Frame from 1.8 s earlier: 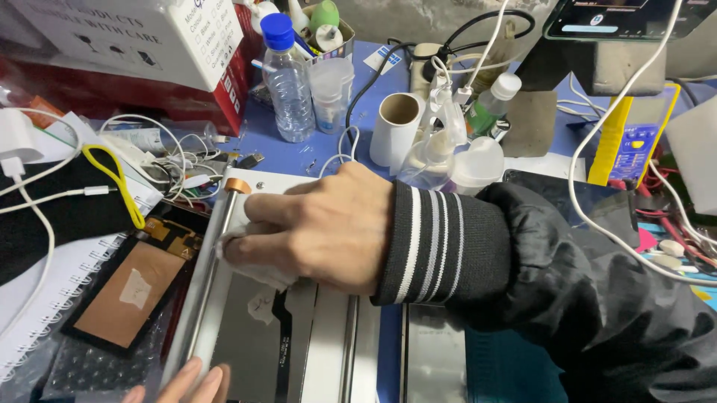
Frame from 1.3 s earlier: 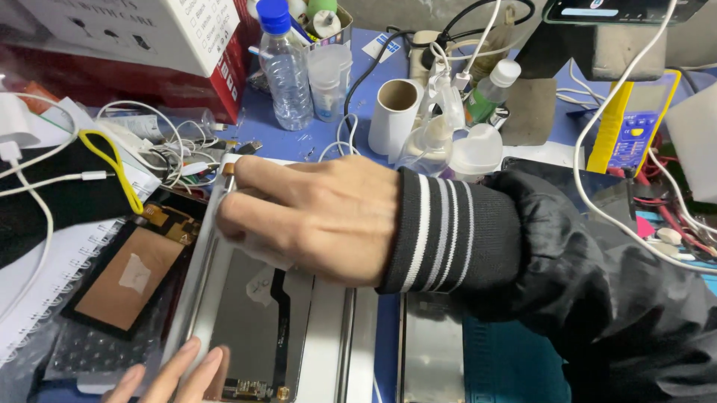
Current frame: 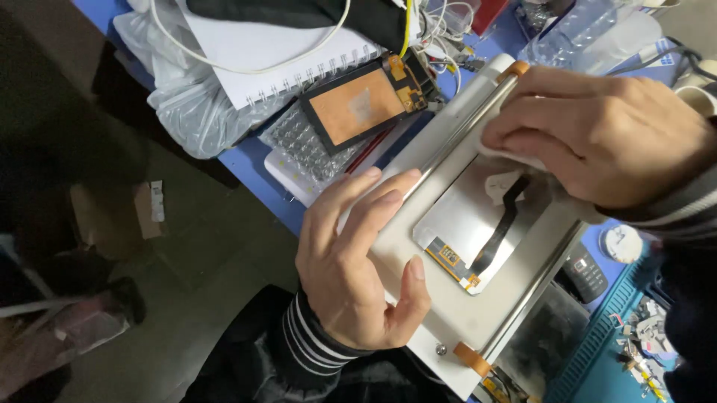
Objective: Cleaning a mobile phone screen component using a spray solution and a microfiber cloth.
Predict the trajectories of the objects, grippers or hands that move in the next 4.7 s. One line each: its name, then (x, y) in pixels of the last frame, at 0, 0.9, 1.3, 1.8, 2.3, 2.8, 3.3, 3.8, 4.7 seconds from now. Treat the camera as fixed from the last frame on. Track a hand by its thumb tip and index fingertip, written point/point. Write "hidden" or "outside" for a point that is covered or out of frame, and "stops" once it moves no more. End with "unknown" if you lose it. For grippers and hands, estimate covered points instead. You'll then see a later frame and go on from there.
white cleaning cloth: (527, 159) (536, 150) (528, 154) (510, 162) (492, 169) (542, 144) (479, 221) (478, 225) (594, 70)
left hand: (422, 253)/(393, 199) (431, 253)/(399, 195) (433, 256)/(401, 199) (433, 256)/(397, 198) (432, 257)/(401, 200) (438, 259)/(406, 200) (431, 257)/(392, 196) (433, 258)/(399, 194) (439, 258)/(409, 195)
right hand: (515, 140)/(498, 138) (524, 124)/(521, 124) (533, 141)/(511, 134) (524, 150)/(496, 141) (513, 147)/(493, 151) (525, 104)/(525, 109) (480, 207)/(431, 215) (473, 221)/(432, 233) (598, 84)/(564, 81)

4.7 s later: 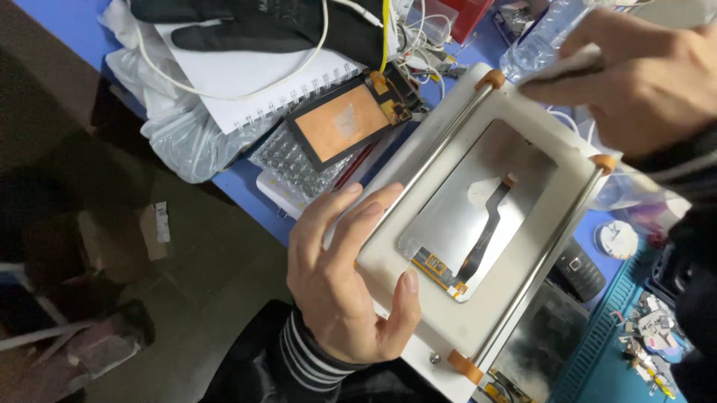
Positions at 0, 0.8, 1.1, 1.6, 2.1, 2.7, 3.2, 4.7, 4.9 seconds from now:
white cleaning cloth: (560, 72) (553, 78) (588, 52) (487, 136) (563, 65) (539, 115) (566, 131) (580, 142) (568, 139)
left hand: (413, 267)/(374, 209) (415, 269)/(373, 213) (412, 270)/(372, 212) (410, 271)/(370, 216) (412, 269)/(389, 210) (425, 278)/(426, 214) (428, 275)/(424, 209) (433, 281)/(432, 215) (431, 277)/(431, 212)
right hand: (567, 85)/(533, 84) (585, 95)/(507, 99) (561, 134)/(561, 75) (507, 155)/(451, 172) (554, 149)/(542, 67) (549, 121)/(498, 128) (574, 155)/(533, 141) (604, 156)/(542, 160) (570, 155)/(529, 138)

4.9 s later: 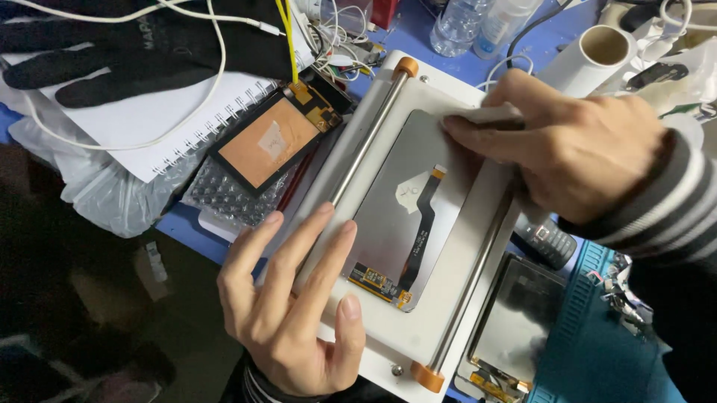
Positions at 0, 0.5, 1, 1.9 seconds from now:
white cleaning cloth: (493, 116) (525, 184) (512, 203) (543, 145)
right hand: (498, 133)/(455, 122) (537, 199)/(486, 166) (532, 232)/(470, 205) (541, 154)/(495, 131)

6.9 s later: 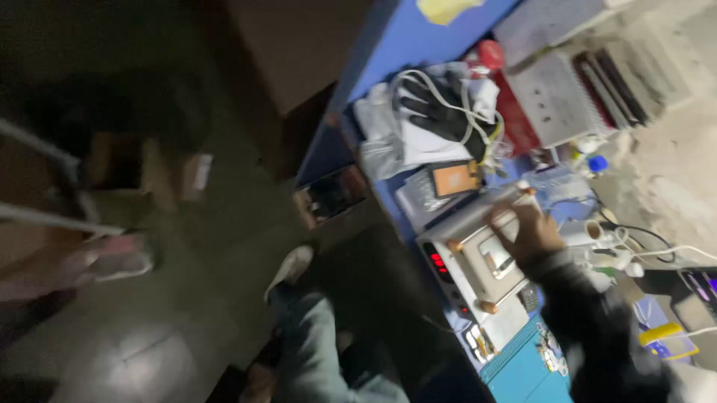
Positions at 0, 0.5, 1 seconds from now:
black work glove with yellow cuff trim: (446, 110) (446, 110) (349, 154)
right hand: (491, 229)/(491, 216) (465, 157)/(466, 147) (403, 108)/(398, 113)

